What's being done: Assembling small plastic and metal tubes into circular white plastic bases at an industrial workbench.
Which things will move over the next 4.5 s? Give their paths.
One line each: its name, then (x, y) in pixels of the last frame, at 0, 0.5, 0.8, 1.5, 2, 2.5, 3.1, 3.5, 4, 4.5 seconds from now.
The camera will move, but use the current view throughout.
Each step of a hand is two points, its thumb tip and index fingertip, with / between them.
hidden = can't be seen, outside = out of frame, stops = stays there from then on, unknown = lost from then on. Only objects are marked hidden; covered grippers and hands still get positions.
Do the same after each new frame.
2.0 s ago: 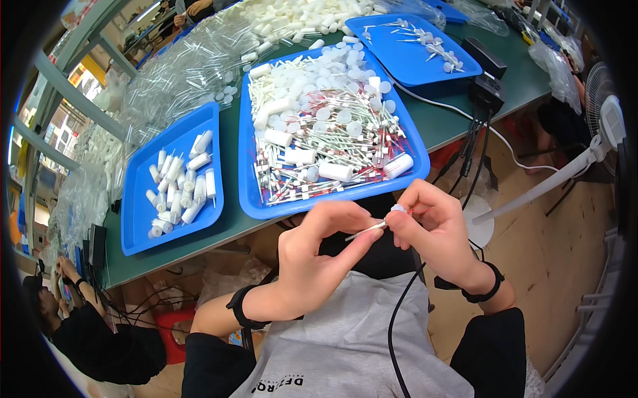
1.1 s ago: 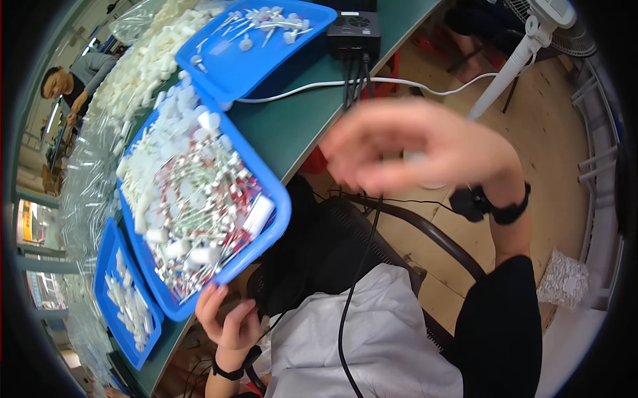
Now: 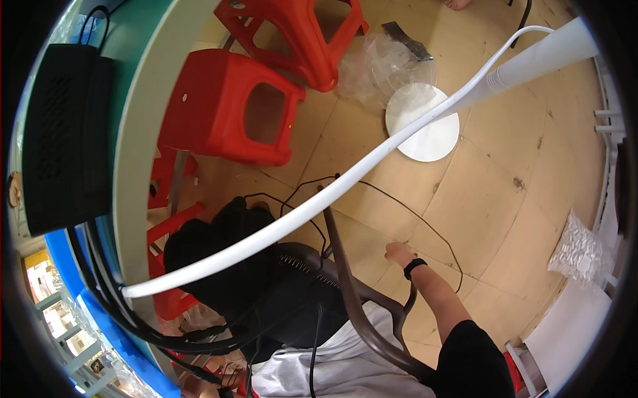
left hand: (178, 357)/(177, 362) (175, 369)/(176, 373) (168, 369)/(169, 372) (168, 373)/(167, 377) (164, 372)/(162, 375) (164, 364)/(162, 367) (173, 374)/(170, 376) (174, 372)/(171, 374) (175, 366)/(171, 367) (183, 362)/(179, 363)
right hand: (389, 256)/(391, 254) (379, 260)/(381, 259) (378, 260)/(379, 259) (374, 231)/(388, 207) unknown

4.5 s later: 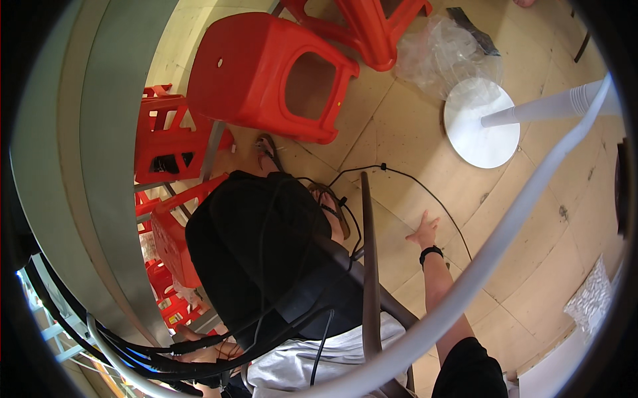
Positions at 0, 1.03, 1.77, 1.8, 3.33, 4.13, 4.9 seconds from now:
left hand: (185, 337)/(179, 339) (206, 310)/(198, 310) (208, 273)/(199, 273) (209, 275)/(200, 274) (209, 397)/(183, 392) outside/(149, 382) (171, 385)/(152, 371)
right hand: (407, 239)/(428, 209) (401, 183)/(400, 174) (371, 174)/(373, 167) (373, 174)/(375, 169) unknown

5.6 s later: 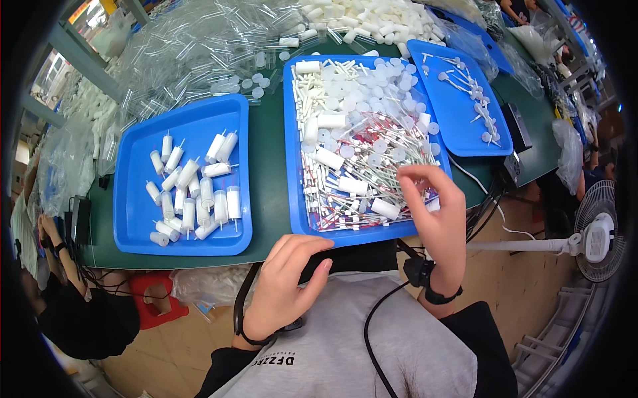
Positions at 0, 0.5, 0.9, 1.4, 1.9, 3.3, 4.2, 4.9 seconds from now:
thin white rod with red wires: hidden hidden hidden hidden hidden (411, 220) (388, 241) (395, 238)
left hand: (325, 262)/(328, 244) (339, 248)/(342, 233) (342, 248)/(344, 234) (347, 224)/(348, 206) (343, 228)/(344, 221) (356, 241)/(362, 208) (340, 238)/(353, 217) (342, 244)/(356, 224)
right hand: (408, 181)/(410, 164) (388, 196)/(393, 192) (395, 195)/(399, 191) (399, 223)/(401, 217) (392, 235)/(391, 206) (414, 219)/(408, 210) (384, 252)/(388, 231) (393, 248)/(397, 231)

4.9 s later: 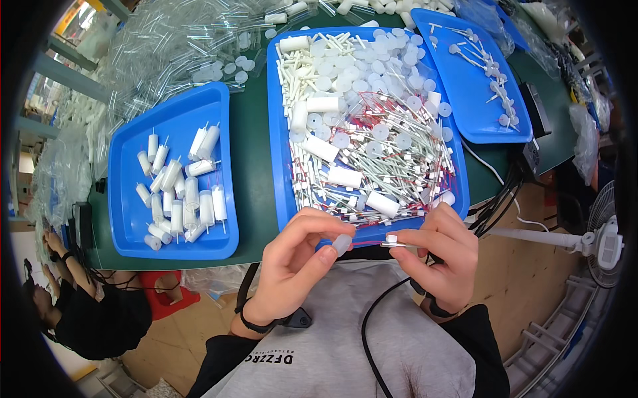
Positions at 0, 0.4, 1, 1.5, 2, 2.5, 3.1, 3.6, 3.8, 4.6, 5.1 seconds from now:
thin white rod with red wires: (395, 243) (397, 239) (391, 240) (388, 248) (376, 255) (362, 271) (332, 276) (296, 261) (291, 267) (312, 254) (339, 252)
round translucent plastic base: (341, 245) (339, 237) (341, 237) (344, 241) (357, 255) (348, 275) (314, 282) (272, 272) (265, 279) (280, 264) (304, 262)
short white sleeve tube: hidden hidden hidden hidden hidden hidden hidden hidden hidden (363, 182) (404, 202)
left hand: (333, 252)/(348, 229) (334, 246)/(343, 219) (335, 247)/(339, 216) (345, 259)/(343, 225) (355, 271)/(359, 241) (346, 286)/(348, 265) (317, 291)/(310, 271) (278, 282)/(263, 260) (273, 289)/(256, 265) (288, 281)/(272, 252) (309, 275)/(297, 246)
right hand: (392, 254)/(397, 236) (393, 249)/(396, 232) (388, 251)/(393, 232) (400, 255)/(397, 237) (382, 261)/(387, 244) (364, 280)/(369, 269) (342, 272)/(341, 260) (314, 206)/(314, 181) (315, 205)/(316, 177) (363, 190)/(361, 173) (415, 203)/(414, 190)

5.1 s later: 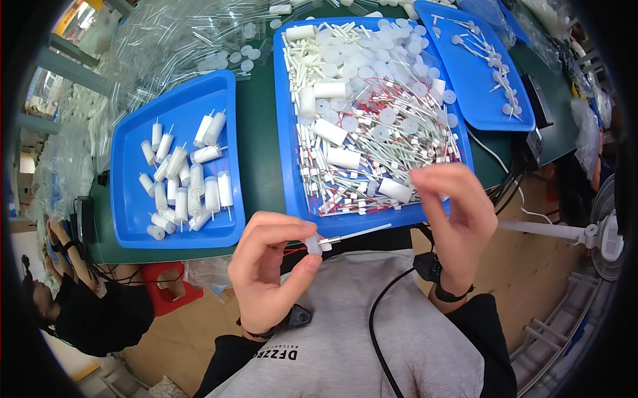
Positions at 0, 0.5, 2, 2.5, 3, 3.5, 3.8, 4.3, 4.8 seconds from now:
thin white rod with red wires: (349, 236) (357, 237) (369, 263) (367, 258) (364, 258) (363, 259) (362, 265) (366, 261) (494, 137)
round translucent plastic base: (313, 246) (319, 248) (342, 270) (339, 253) (338, 263) (338, 263) (337, 268) (339, 266) (480, 127)
short white sleeve tube: (413, 184) (407, 229) (389, 259) (388, 257) (383, 255) (383, 257) (378, 263) (372, 261) (499, 139)
left hand: (318, 260)/(306, 229) (322, 261)/(311, 233) (346, 284)/(334, 251) (340, 262)/(330, 237) (336, 255)/(332, 248) (332, 252)/(331, 249) (332, 256)/(331, 254) (332, 248)/(331, 252) (284, 221)/(259, 176)
right hand: (424, 186)/(423, 171) (415, 234)/(417, 222) (377, 266)/(408, 266) (376, 263)/(399, 264) (373, 262)/(401, 265) (374, 263)/(407, 266) (370, 269)/(403, 273) (378, 265)/(388, 261) (498, 149)/(504, 142)

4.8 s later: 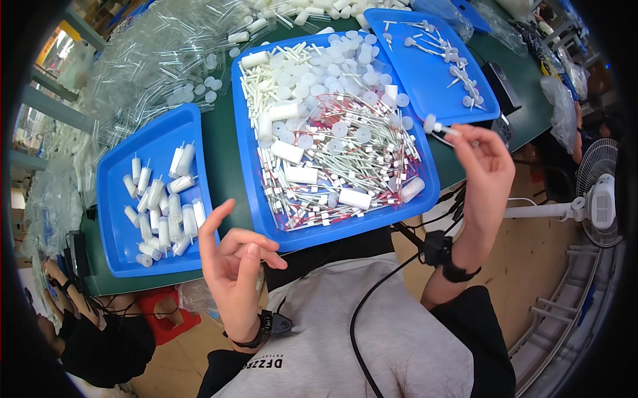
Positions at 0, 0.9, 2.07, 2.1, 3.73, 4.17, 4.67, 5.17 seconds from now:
thin white rod with red wires: (447, 130) (425, 102) stops
round translucent plastic base: (430, 123) (416, 87) stops
short white sleeve tube: (452, 132) (427, 104) stops
thin white rod with red wires: hidden hidden (402, 153) (404, 152) (375, 145) (364, 146) (403, 173) (389, 230)
round translucent plastic base: hidden hidden hidden hidden hidden hidden (359, 165) (338, 216)
right hand: (454, 142)/(459, 134) (359, 189)/(360, 179) (402, 152)/(400, 138) (404, 153)/(402, 140) (371, 152)/(368, 150) (357, 161)/(362, 157) (391, 176)/(379, 179) (373, 230)/(359, 228)

